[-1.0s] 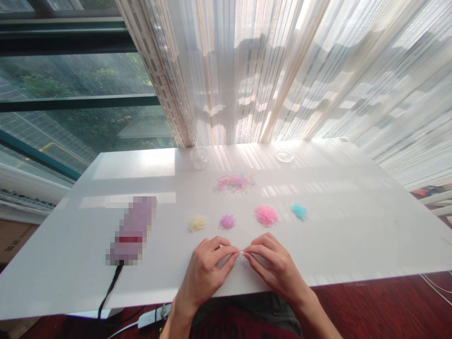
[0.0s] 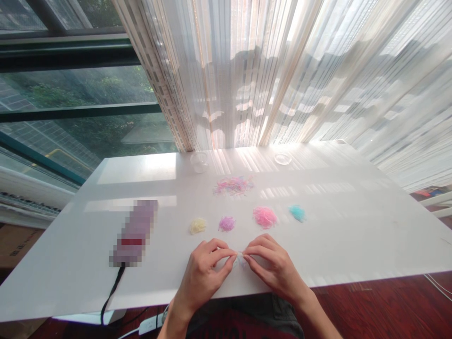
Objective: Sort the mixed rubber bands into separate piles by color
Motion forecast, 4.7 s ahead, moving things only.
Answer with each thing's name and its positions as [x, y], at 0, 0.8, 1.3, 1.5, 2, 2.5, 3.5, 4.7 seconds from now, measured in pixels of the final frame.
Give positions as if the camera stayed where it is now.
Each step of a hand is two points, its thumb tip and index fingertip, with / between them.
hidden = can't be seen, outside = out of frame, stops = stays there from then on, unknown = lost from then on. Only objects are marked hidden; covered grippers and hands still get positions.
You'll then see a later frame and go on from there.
yellow rubber band: [237, 254] [194, 224] hidden hidden hidden hidden hidden hidden
left hand: [232, 255]/[237, 257] [189, 227]/[191, 227] [224, 247]/[229, 245] [233, 252]/[237, 251] [232, 252]/[236, 256] [238, 254]/[241, 246] [238, 253]/[237, 257] [237, 254]/[239, 258]

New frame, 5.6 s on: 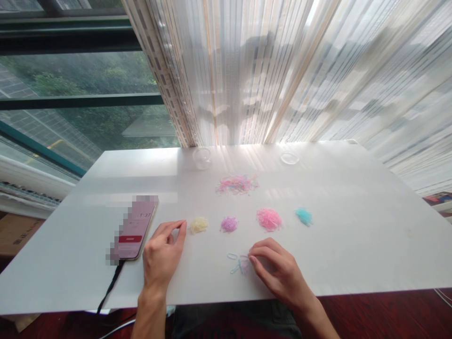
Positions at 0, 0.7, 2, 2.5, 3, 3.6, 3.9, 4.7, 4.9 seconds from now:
left hand: [183, 223]/[184, 224] [185, 225]/[187, 223] [234, 263]/[236, 267] [239, 261]/[243, 260] [239, 261]/[243, 260] [237, 261]/[242, 262] [237, 261]/[240, 264] [233, 258]/[236, 260] [231, 260]/[235, 261]
right hand: [254, 256]/[249, 261] [253, 257]/[250, 260] [245, 269]/[241, 260] [250, 261]/[245, 260] [252, 260]/[246, 258] [253, 259]/[246, 258] [253, 258]/[248, 260] [318, 219]/[317, 220] [316, 214]/[316, 216]

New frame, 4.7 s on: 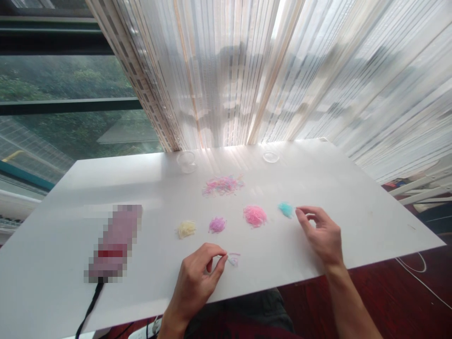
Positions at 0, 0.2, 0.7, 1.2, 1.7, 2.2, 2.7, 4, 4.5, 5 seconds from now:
teal rubber band: [295, 210] [294, 207] [293, 205] [285, 203] hidden hidden hidden hidden hidden hidden
left hand: [222, 256]/[225, 258] [221, 258]/[224, 259] [212, 251]/[217, 249] [214, 255]/[222, 250] [215, 253]/[218, 256] [228, 254]/[230, 255] stops
right hand: [298, 210]/[297, 211] [296, 206]/[297, 207] [296, 206]/[294, 206] [288, 211]/[284, 202] [288, 211]/[285, 203] [249, 252]/[242, 244] [238, 253]/[232, 253] [239, 253]/[235, 255] stops

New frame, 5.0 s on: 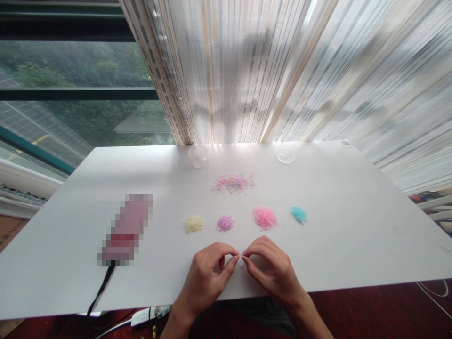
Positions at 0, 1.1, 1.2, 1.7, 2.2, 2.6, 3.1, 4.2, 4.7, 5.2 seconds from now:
teal rubber band: hidden hidden hidden hidden hidden hidden hidden [273, 242] [310, 217] [310, 216]
right hand: [246, 256]/[244, 259] [248, 254]/[246, 259] [248, 254]/[247, 259] [248, 255]/[248, 261] [248, 256]/[248, 261] [248, 258]/[249, 263] [248, 258]/[250, 263] [276, 240]/[275, 244] [313, 217]/[313, 219] [315, 218]/[311, 217]

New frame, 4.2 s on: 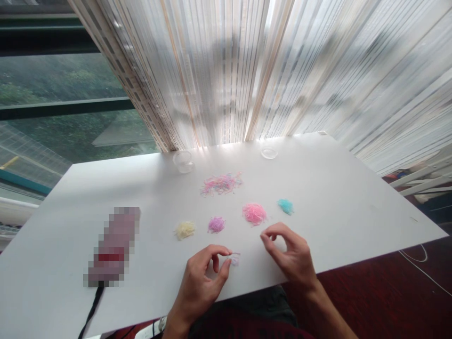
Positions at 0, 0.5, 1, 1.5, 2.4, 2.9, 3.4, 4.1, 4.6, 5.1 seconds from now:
teal rubber band: [261, 235] [295, 207] [295, 206] [292, 206] hidden hidden hidden hidden hidden hidden
pink rubber band: hidden hidden hidden hidden hidden hidden [233, 248] [233, 244] [221, 130] [215, 132]
left hand: [226, 259]/[228, 255] [222, 254]/[225, 255] stops
right hand: [264, 234]/[263, 237] [297, 206]/[298, 209] [300, 207]/[296, 207] [300, 213]/[293, 209] unknown

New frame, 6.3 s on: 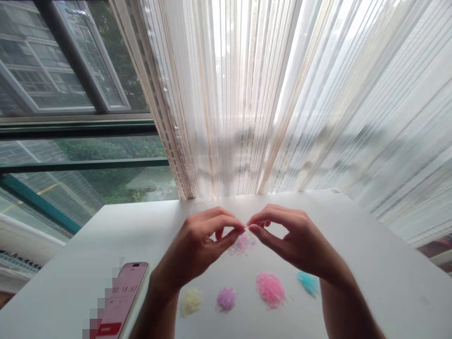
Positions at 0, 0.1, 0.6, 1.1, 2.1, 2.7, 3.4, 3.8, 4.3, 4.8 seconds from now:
pink rubber band: [247, 227] [251, 233] [271, 286] [278, 294] [273, 284] hidden hidden hidden hidden hidden
left hand: [241, 232]/[246, 233] [243, 236]/[246, 238] [238, 252]/[239, 239] [233, 249]/[232, 234] [242, 258]/[241, 242] [235, 253]/[235, 237] outside/[239, 338] outside outside outside
right hand: [251, 228]/[250, 233] [254, 233]/[254, 239] [272, 286]/[274, 293] [280, 300]/[277, 293] [274, 285]/[273, 289] [233, 303]/[226, 301] outside outside outside outside

